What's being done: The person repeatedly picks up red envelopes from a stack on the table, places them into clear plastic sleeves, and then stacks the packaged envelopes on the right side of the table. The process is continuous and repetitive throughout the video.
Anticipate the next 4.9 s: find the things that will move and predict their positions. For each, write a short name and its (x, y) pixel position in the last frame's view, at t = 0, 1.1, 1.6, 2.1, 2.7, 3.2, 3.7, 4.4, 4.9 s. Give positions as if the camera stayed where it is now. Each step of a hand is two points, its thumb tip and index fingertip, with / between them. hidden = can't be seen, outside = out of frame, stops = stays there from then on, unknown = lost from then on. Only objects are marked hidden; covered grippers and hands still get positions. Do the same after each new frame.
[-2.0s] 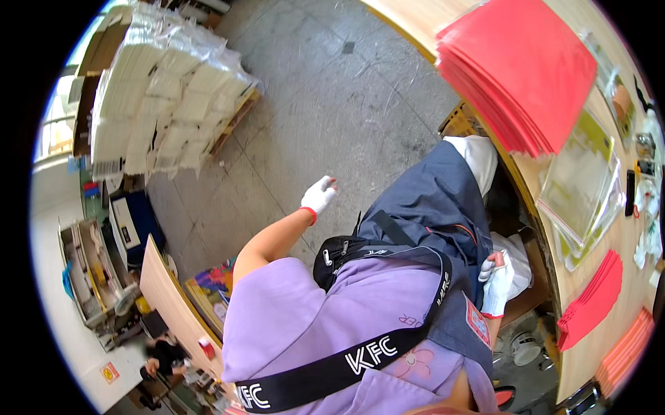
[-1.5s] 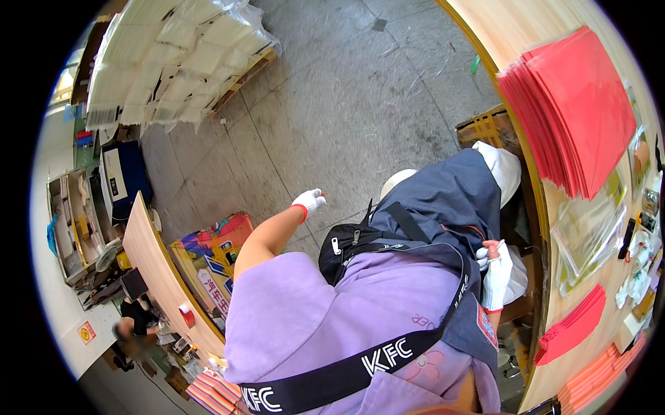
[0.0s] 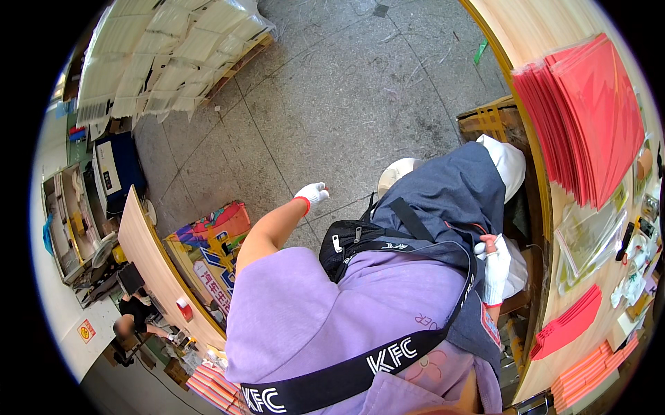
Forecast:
red paper sheet: hidden hidden (563, 327) (572, 327) (542, 271) (545, 279) (543, 287) (574, 237) (572, 230)
clear plastic sleeve with gold print: (590, 230) (590, 230) (590, 230) (594, 217) (599, 215) (607, 221) (589, 206) (574, 241) (572, 233)
left hand: (323, 194)/(324, 190) (404, 143)/(411, 144) (511, 236)/(514, 240) (560, 207)/(567, 208) (563, 201)/(567, 205) (569, 218)/(578, 226) (545, 241)/(548, 233) (520, 219)/(515, 218) (523, 215)/(515, 216)
right hand: (490, 237)/(483, 238) (535, 287)/(534, 280) (537, 332)/(537, 324) (550, 347)/(551, 346) (521, 319)/(527, 309) (522, 320)/(529, 311) (508, 327)/(512, 316) (522, 252)/(523, 246) (533, 275)/(535, 276)

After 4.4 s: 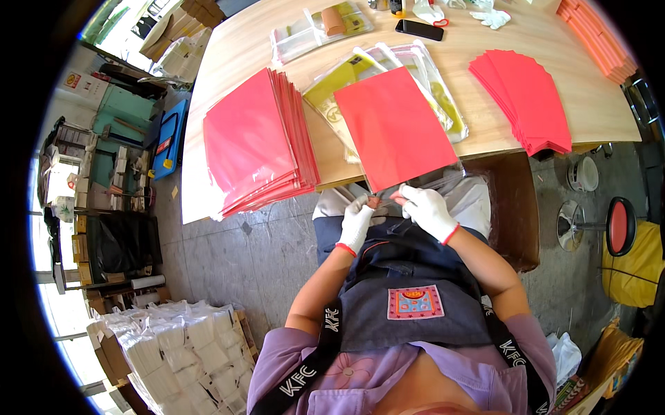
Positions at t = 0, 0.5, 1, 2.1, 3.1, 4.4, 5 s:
red paper sheet: (395, 128) (389, 130) (390, 133) (243, 135) (246, 140) stops
clear plastic sleeve with gold print: (395, 130) (389, 132) (389, 133) (243, 135) (246, 140) stops
red paper sheet: hidden hidden hidden hidden (526, 88) (431, 170) (417, 166)
clear plastic sleeve with gold print: hidden hidden hidden (373, 108) (376, 109) (368, 105) (381, 126)
left hand: (374, 198)/(379, 199) (366, 198)/(372, 203) (366, 201)/(365, 197) (206, 201)/(199, 185) (368, 164)/(369, 153) (363, 154)/(354, 136) (392, 190)/(406, 183)
right hand: (400, 201)/(398, 198) (440, 176)/(441, 174) (474, 191)/(474, 174) (289, 154)/(301, 161) (548, 121)/(540, 121) (475, 214)/(467, 204) (450, 209)/(442, 204)

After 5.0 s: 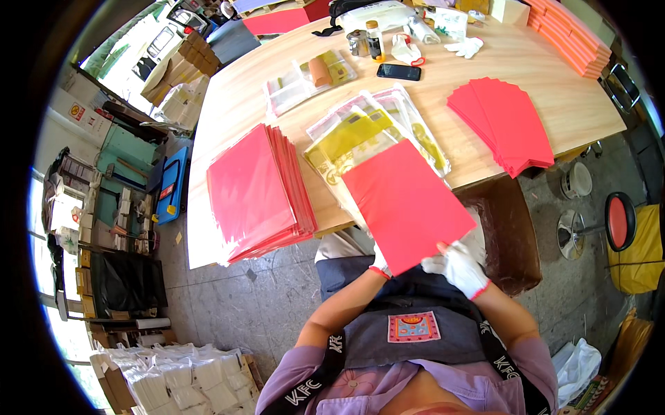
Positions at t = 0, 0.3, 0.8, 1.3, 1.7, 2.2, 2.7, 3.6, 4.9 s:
red paper sheet: (407, 205) (379, 166) (380, 165) (380, 171) (379, 169) (373, 183) (254, 177) (250, 191) (250, 191)
clear plastic sleeve with gold print: (372, 171) (379, 168) (379, 168) (379, 173) (380, 169) (373, 183) (254, 177) (250, 191) (250, 191)
red paper sheet: hidden hidden hidden hidden hidden hidden hidden (516, 125) (436, 229)
clear plastic sleeve with gold print: hidden hidden hidden hidden hidden hidden (370, 167) (370, 167) (373, 152)
left hand: (387, 230)/(400, 223) (393, 232)/(398, 227) (363, 232)/(370, 235) (362, 242)/(350, 235) (370, 238)/(370, 232) (344, 235)/(338, 224) (217, 246)/(205, 224) (359, 219)/(350, 201) (349, 195)/(356, 183)
right hand: (442, 242)/(434, 239) (416, 213)/(407, 210) (372, 234)/(377, 230) (517, 221)/(517, 223) (451, 218)/(447, 192) (434, 202)/(437, 210) (325, 206)/(318, 204) (519, 161)/(505, 161) (490, 243)/(480, 241)

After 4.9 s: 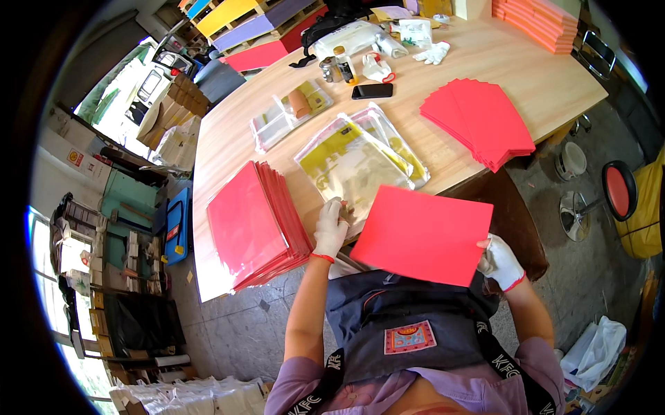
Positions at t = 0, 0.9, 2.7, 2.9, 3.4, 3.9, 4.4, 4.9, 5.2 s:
red paper sheet: (424, 236) (406, 228) (361, 196) (360, 195) (356, 200) (284, 208) (244, 220) stops
clear plastic sleeve with gold print: (351, 173) (344, 180) (359, 198) (359, 197) (355, 200) (284, 208) (244, 220) stops
clear plastic sleeve with gold print: hidden hidden hidden hidden hidden (349, 184) (349, 184) (358, 186) (354, 164)
left hand: (339, 216)/(343, 204) (358, 217)/(335, 208) (355, 263)/(360, 266) (352, 269)/(349, 260) (343, 255)/(337, 250) (266, 267)/(257, 250) (228, 294)/(210, 291) (373, 233)/(367, 213) (361, 200)/(356, 188)
right hand: (479, 240)/(470, 239) (454, 259)/(447, 249) (496, 229)/(504, 218) (479, 249)/(482, 246) (412, 212)/(419, 210) (355, 218)/(350, 216) (347, 209)/(343, 209) (522, 149)/(520, 154) (518, 146)/(516, 150)

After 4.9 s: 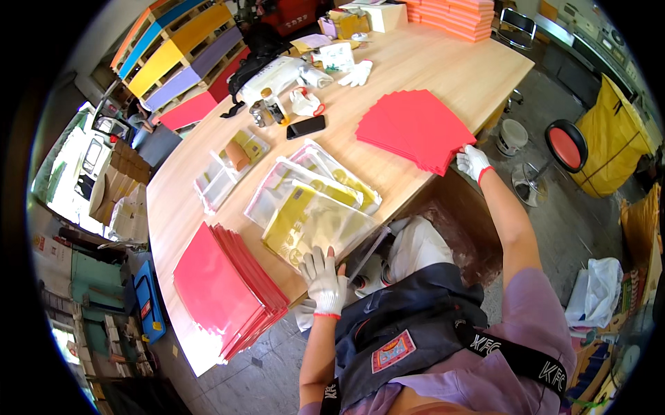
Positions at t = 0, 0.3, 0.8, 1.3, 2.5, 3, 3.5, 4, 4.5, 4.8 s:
red paper sheet: (426, 127) (426, 127) (424, 126) (427, 113) (380, 235) (375, 250) (327, 233) (310, 229) (311, 232) (314, 234)
clear plastic sleeve with gold print: (316, 228) (305, 207) (304, 207) (303, 209) (295, 213) (303, 223) (308, 225) (308, 234) (309, 236) (313, 237)
left hand: (341, 268)/(330, 250) (320, 238)/(313, 228) (319, 254)/(318, 246) (309, 257)/(309, 246) (306, 256)/(308, 244) (323, 267)/(298, 266) (359, 274)/(361, 267) (329, 294)/(334, 292) (329, 297)/(336, 295) (325, 305)/(323, 304)
right hand: (463, 143)/(462, 148) (459, 142)/(458, 146) (458, 142)/(462, 148) (448, 126)/(445, 126) (438, 235)/(430, 233) (431, 253)/(422, 252) (376, 253)/(368, 253) (340, 290)/(340, 283) (352, 276)/(353, 273) (474, 228)/(472, 228)

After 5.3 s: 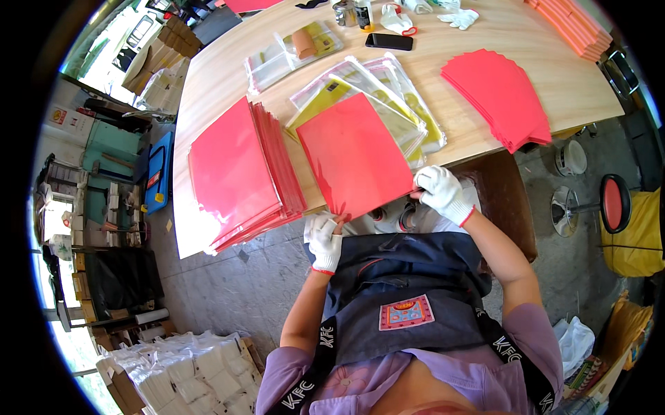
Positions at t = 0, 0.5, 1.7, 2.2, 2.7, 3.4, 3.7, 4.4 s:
red paper sheet: (354, 157) (342, 166) (232, 173) stops
clear plastic sleeve with gold print: (354, 157) (342, 166) (232, 173) stops
red paper sheet: hidden hidden (508, 97) (501, 84) (426, 188) (419, 177) (421, 185) (362, 144)
clear plastic sleeve with gold print: hidden (368, 120) (356, 136) (354, 110) (351, 113) (339, 123) (345, 125) (358, 148)
left hand: (340, 221)/(337, 218) (325, 215)/(318, 198) (368, 182)/(364, 163) (352, 169)/(355, 158) (338, 163)/(343, 148) (340, 171)/(338, 156) (365, 171)/(353, 162) (386, 209)/(389, 202)
right hand: (417, 193)/(423, 184) (409, 192)/(410, 202) (522, 139)/(520, 144) (532, 112)/(531, 108) (487, 197)/(474, 187) (469, 209)/(462, 197) (469, 221)/(460, 212) (403, 198)/(392, 191)

